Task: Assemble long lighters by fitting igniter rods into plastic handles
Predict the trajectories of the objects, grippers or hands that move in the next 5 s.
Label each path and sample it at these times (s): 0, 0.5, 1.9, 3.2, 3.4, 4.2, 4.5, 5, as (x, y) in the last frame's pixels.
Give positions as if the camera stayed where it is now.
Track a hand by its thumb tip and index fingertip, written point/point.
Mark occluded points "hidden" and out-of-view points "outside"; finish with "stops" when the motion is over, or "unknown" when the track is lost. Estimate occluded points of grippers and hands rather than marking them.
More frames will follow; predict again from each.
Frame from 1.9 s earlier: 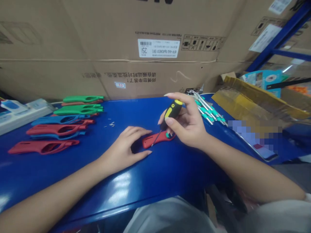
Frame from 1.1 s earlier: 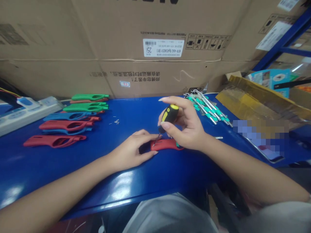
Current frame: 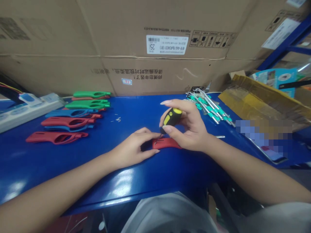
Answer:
black and yellow screwdriver: (170, 120) (170, 121) (169, 122) (159, 114) (167, 115) (167, 114) (168, 116) (171, 117)
red long lighter: (168, 143) (168, 143) (168, 143) (169, 139) (172, 138) stops
left hand: (158, 151)/(164, 138) (158, 151)/(163, 139) (158, 151)/(163, 140) (161, 148)/(165, 139) (164, 148)/(168, 136) stops
right hand: (165, 131)/(163, 106) (166, 132)/(164, 109) (164, 134)/(164, 110) (155, 119)/(145, 102) (157, 122)/(153, 102) (169, 112)/(156, 96) (172, 111)/(157, 98) (165, 118)/(158, 104)

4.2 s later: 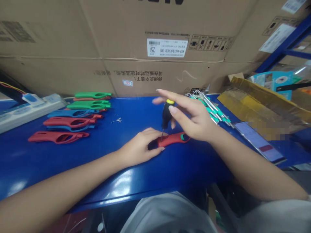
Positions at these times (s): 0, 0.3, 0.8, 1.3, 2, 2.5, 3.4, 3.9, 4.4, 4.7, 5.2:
black and yellow screwdriver: (167, 115) (168, 116) (171, 117) (169, 118) (168, 117) (177, 119) (173, 118) (170, 117) (172, 119) (168, 120) (169, 120)
right hand: (169, 113)/(156, 98) (171, 112)/(157, 99) (165, 118)/(158, 105) (169, 115)/(156, 100) (169, 115)/(153, 105) (163, 124)/(159, 109) (165, 125)/(158, 106) (168, 117)/(154, 103) (163, 127)/(157, 114) (163, 128)/(152, 115) (158, 130)/(157, 115)

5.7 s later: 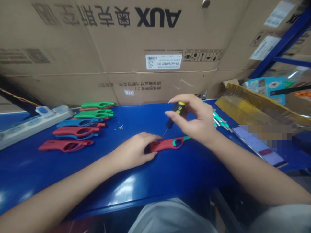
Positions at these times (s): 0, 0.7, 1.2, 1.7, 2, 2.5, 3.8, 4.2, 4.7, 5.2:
black and yellow screwdriver: (174, 116) (224, 94) (217, 106) (219, 110) (220, 112) stops
red long lighter: (169, 144) (151, 115) (148, 107) (147, 104) stops
green plastic handle half: (98, 105) (98, 105) (98, 105) (98, 105) (98, 105) (96, 101) (160, 136) (161, 135) (163, 150) (157, 149)
green plastic handle half: (98, 106) (98, 106) (98, 106) (98, 106) (98, 106) (96, 103) (160, 139) (161, 138) (160, 136) (155, 137)
left hand: (154, 152)/(162, 140) (137, 119)/(144, 115) (137, 111)/(141, 108) (136, 106)/(136, 105) (118, 105)/(114, 102) (104, 104)/(103, 106) (152, 141)/(153, 127) (153, 141)/(153, 125) (154, 140)/(154, 130) (152, 147)/(158, 140)
right hand: (167, 115)/(170, 104) (220, 94)/(218, 92) (215, 113)/(210, 110) (197, 106)/(192, 102) (189, 115)/(185, 117) (187, 115)/(184, 118) (172, 142)/(172, 139) (173, 130)/(174, 132) (173, 146)/(182, 145) (197, 110)/(199, 106)

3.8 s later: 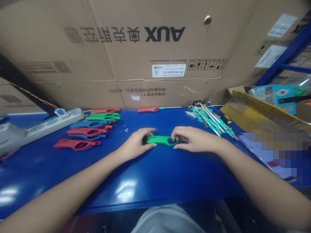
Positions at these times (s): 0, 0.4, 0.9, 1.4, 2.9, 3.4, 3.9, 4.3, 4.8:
green plastic handle half: (163, 139) (164, 139) (165, 154) (160, 153) stops
green plastic handle half: (163, 142) (164, 142) (163, 140) (156, 141) stops
metal igniter rod with wires: hidden hidden hidden (212, 126) (178, 129) (177, 133) (180, 146) (181, 150) (181, 152)
left hand: (155, 144)/(157, 131) (156, 144)/(157, 129) (157, 143)/(158, 134) (155, 151)/(161, 144) (154, 145)/(152, 136) (154, 141)/(156, 130) (156, 143)/(160, 141) (157, 149)/(161, 148) (157, 150)/(160, 150)
right hand: (175, 146)/(175, 143) (176, 134)/(177, 137) (176, 150)/(185, 150) (201, 116)/(203, 112) (175, 132)/(169, 129) (174, 137)/(169, 135) (177, 149)/(174, 149) (178, 151)/(178, 153) (178, 155)/(179, 155)

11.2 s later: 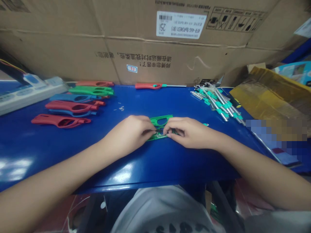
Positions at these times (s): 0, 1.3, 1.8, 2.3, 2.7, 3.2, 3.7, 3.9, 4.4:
green plastic handle half: (156, 135) (159, 137) (161, 137) (162, 135) (163, 136) (162, 136) (162, 135) (164, 133) (163, 133)
left hand: (153, 132)/(156, 134) (154, 142)/(160, 137) (157, 142)/(160, 138) (155, 138)/(162, 131) (157, 138)/(161, 134) (154, 138)/(162, 134) (153, 139)/(165, 137) (153, 139)/(163, 138) (150, 139)/(163, 137)
right hand: (170, 135)/(165, 136) (167, 132)/(166, 133) (173, 130)/(170, 133) (170, 131)/(174, 132) (170, 130)/(172, 132) (169, 131)/(171, 134) (172, 135)/(171, 136) (173, 126)/(172, 125) (172, 132)/(170, 135)

